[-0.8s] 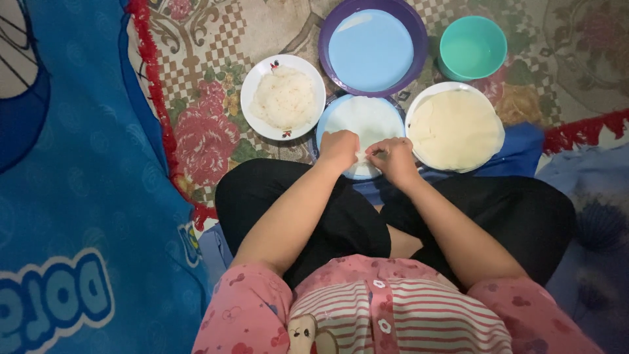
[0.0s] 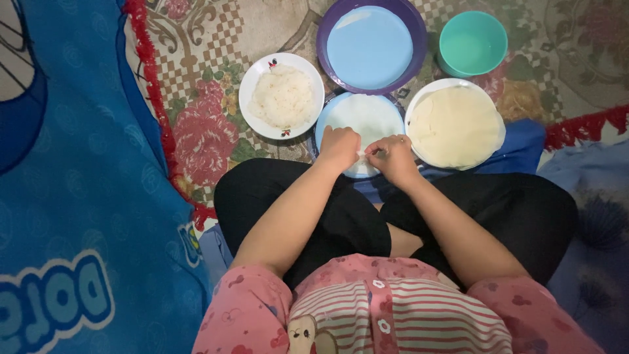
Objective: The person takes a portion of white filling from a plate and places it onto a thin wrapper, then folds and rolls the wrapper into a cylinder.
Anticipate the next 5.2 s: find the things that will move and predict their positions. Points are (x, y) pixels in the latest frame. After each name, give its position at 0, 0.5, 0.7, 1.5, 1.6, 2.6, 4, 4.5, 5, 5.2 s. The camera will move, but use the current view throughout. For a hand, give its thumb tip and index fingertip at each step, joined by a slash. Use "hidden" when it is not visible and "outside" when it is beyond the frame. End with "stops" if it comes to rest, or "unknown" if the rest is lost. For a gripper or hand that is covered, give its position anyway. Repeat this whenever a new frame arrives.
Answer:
left hand: (354, 154)/(354, 151) (352, 156)/(355, 150) (350, 156)/(354, 145) (350, 147)/(351, 153) (348, 149)/(350, 153) (360, 143)/(357, 146) (350, 157)/(349, 148) (345, 135)/(344, 126) (356, 161)/(358, 148) (354, 159)/(356, 150)
right hand: (367, 157)/(369, 154) (369, 157)/(370, 154) (369, 157)/(370, 154) (366, 158)/(365, 154) (366, 160)/(365, 156) (371, 159)/(371, 155) (366, 161)/(366, 151) (390, 136)/(388, 135) (370, 165)/(366, 151) (368, 163)/(368, 154)

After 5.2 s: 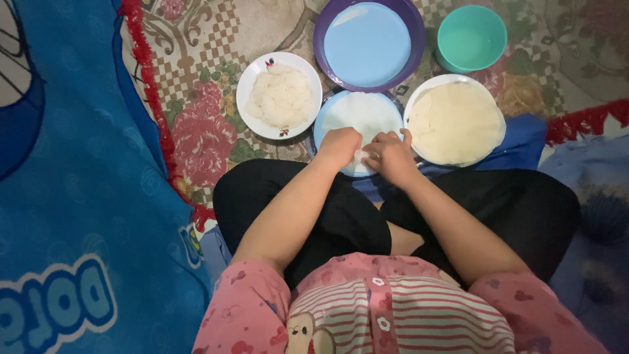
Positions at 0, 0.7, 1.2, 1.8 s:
left hand: (353, 157)/(355, 148) (349, 147)/(351, 152) (353, 154)/(351, 150) (375, 154)/(378, 158)
right hand: (367, 161)/(367, 152) (369, 161)/(369, 150) (370, 157)/(370, 146) (398, 138)/(403, 137)

